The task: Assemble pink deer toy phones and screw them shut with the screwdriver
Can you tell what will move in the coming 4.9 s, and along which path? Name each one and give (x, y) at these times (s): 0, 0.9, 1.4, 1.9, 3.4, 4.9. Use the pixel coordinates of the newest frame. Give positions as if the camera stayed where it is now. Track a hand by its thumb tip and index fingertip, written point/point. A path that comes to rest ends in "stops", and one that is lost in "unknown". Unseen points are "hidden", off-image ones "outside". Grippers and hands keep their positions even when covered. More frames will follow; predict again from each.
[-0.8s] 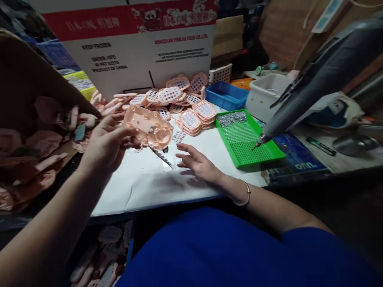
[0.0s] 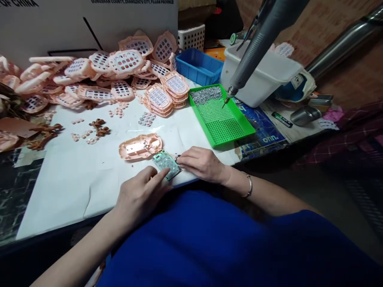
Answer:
pink toy phone back shell: (141, 147) (138, 146) (145, 144) (145, 140) (138, 133) (162, 138)
green circuit board: (166, 165) (153, 164) (120, 160) (121, 159) (135, 150) (174, 132)
small round black speaker: (177, 159) (176, 155) (155, 148) (156, 152) hidden hidden
left hand: (165, 179)/(166, 171) (146, 175)/(143, 173) (111, 166)/(104, 163) (109, 167)/(102, 164) (123, 148)/(118, 138) (163, 140)/(162, 138)
right hand: (178, 165)/(176, 162) (174, 157)/(172, 154) (154, 144)/(152, 147) (156, 151)/(154, 153) (142, 153)/(136, 150) (168, 134)/(173, 130)

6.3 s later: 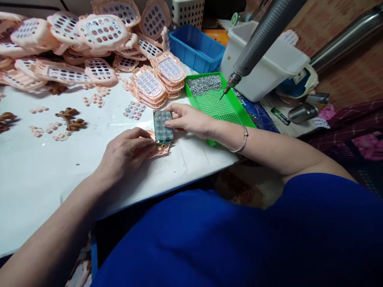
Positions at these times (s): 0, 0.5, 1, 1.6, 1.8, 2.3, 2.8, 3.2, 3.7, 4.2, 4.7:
pink toy phone back shell: (154, 147) (154, 146) (152, 147) (153, 146) (152, 147) (151, 147) (148, 144) (146, 145) (146, 148) (151, 152) (152, 151)
green circuit board: (163, 127) (156, 127) (150, 123) (149, 128) (149, 129) (153, 125) (151, 127) (150, 130) (147, 136) (150, 151) (152, 150)
left hand: (155, 146)/(155, 149) (155, 145)/(153, 149) (157, 145)/(153, 148) (158, 145)/(157, 145) (157, 145)/(151, 143) (156, 145)/(147, 140) (154, 152)/(159, 151) (152, 156)/(159, 151) (139, 162)/(155, 150) (139, 160)/(132, 139) (145, 159)/(138, 145)
right hand: (164, 126)/(157, 117) (158, 123)/(139, 112) (151, 120)/(136, 111) (152, 120)/(137, 121) (151, 123)/(138, 127) (148, 120)/(144, 123) (149, 124)/(137, 115) (150, 125)/(134, 118) (144, 130)/(129, 127) (143, 143)/(141, 144) (150, 157)/(142, 146)

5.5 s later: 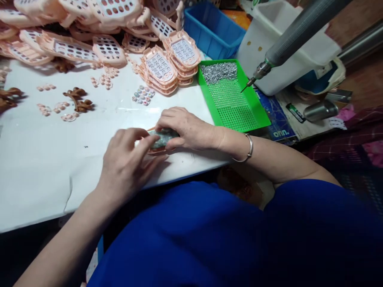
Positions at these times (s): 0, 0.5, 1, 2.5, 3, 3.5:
pink toy phone back shell: (159, 141) (168, 137) (195, 140) (196, 139) stops
green circuit board: (160, 140) (167, 135) (196, 139) (198, 138) stops
gray electric screwdriver: (299, 32) (299, 32) outside hidden hidden hidden
left hand: (164, 152)/(156, 137) (158, 151)/(164, 146) (187, 150)/(192, 152) (195, 149)/(207, 140) (197, 148)/(206, 139) (193, 147)/(202, 139)
right hand: (159, 144)/(155, 133) (347, 26)/outside (288, 27)/(252, 40) unknown

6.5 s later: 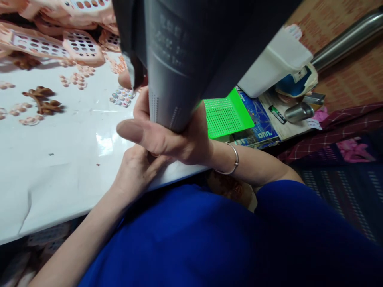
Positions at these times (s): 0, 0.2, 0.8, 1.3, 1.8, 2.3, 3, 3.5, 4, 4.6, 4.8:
pink toy phone back shell: hidden (158, 151) hidden hidden (139, 152) (131, 160) (131, 160) (139, 152) (141, 149) stops
green circuit board: hidden hidden hidden hidden (138, 151) (131, 157) (131, 157) (138, 150) stops
gray electric screwdriver: (183, 52) (191, 52) (181, 53) (171, 44) outside hidden (298, 32) stops
brown toy antlers: (44, 100) (44, 100) (44, 100) (44, 100) (44, 100) (43, 101) (118, 154) (158, 132) stops
left hand: (168, 152)/(163, 147) (167, 152)/(161, 149) (163, 151)/(167, 145) (165, 152)/(165, 146) (125, 169)/(119, 137) (43, 90)/(13, 107) (132, 147)/(125, 156) (148, 157)/(147, 144) (147, 158)/(146, 144) stops
right hand: (115, 119)/(153, 139) (126, 117)/(148, 143) (97, 142)/(149, 136) (93, 142)/(134, 129) outside/(242, 1) unknown

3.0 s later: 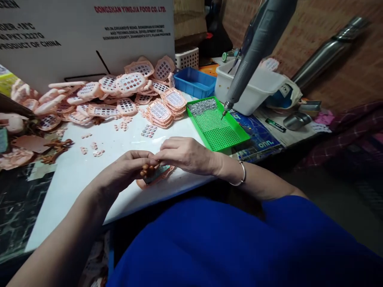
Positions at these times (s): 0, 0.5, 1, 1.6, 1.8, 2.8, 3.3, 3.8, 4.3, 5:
pink toy phone back shell: (156, 176) (160, 167) (161, 165) (162, 165) (162, 165) (162, 165) (162, 166) (160, 166) (152, 164) (168, 91)
green circuit board: (156, 174) (160, 166) (160, 166) (161, 166) (161, 166) (162, 165) (161, 166) (160, 167) (153, 164) hidden
brown toy antlers: (148, 168) (173, 152) (172, 152) (172, 153) (172, 152) (177, 162) (174, 160) (177, 159) (165, 151) hidden
left hand: (158, 160)/(154, 167) (167, 170)/(165, 161) (166, 171)/(165, 161) (166, 171)/(166, 161) (167, 172)/(167, 161) (165, 172)/(167, 163) (167, 173)/(167, 163) (167, 173)/(166, 163) (158, 164)/(149, 149) (137, 123)/(145, 123)
right hand: (159, 159)/(151, 158) (172, 162)/(175, 163) (171, 160)/(176, 163) (172, 162)/(178, 163) (174, 162)/(177, 160) (170, 153)/(170, 155) (170, 159)/(171, 154) (168, 152)/(168, 152) (168, 141)/(169, 137) (165, 104)/(168, 84)

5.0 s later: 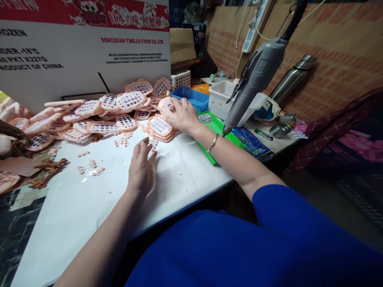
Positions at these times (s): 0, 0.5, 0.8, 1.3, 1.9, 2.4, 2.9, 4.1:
pink toy phone back shell: (169, 108) (171, 110) (170, 110) (160, 143) (181, 182) (180, 185) (182, 185) (201, 177)
gray electric screwdriver: (254, 84) (254, 84) (254, 84) (254, 84) (254, 84) (254, 84) (254, 84) (238, 81)
brown toy antlers: hidden hidden hidden (140, 134) (166, 173) (162, 176) (165, 178) (195, 154)
pink toy phone keypad shell: (173, 115) (173, 115) (171, 115) (160, 149) (183, 187) (183, 190) (185, 191) (205, 178)
left hand: (145, 139)/(149, 139) (155, 142)/(160, 144) (154, 142)/(159, 144) (155, 146)/(154, 140) (175, 185)/(173, 170) (173, 185)/(170, 176) (177, 184)/(169, 176) (209, 161)/(197, 161)
right hand: (166, 120)/(169, 102) (167, 118)/(171, 106) (168, 118)/(171, 106) (160, 153)/(155, 130) (172, 176)/(171, 170) (175, 175)/(173, 174) (176, 181)/(175, 175) (223, 104)/(217, 100)

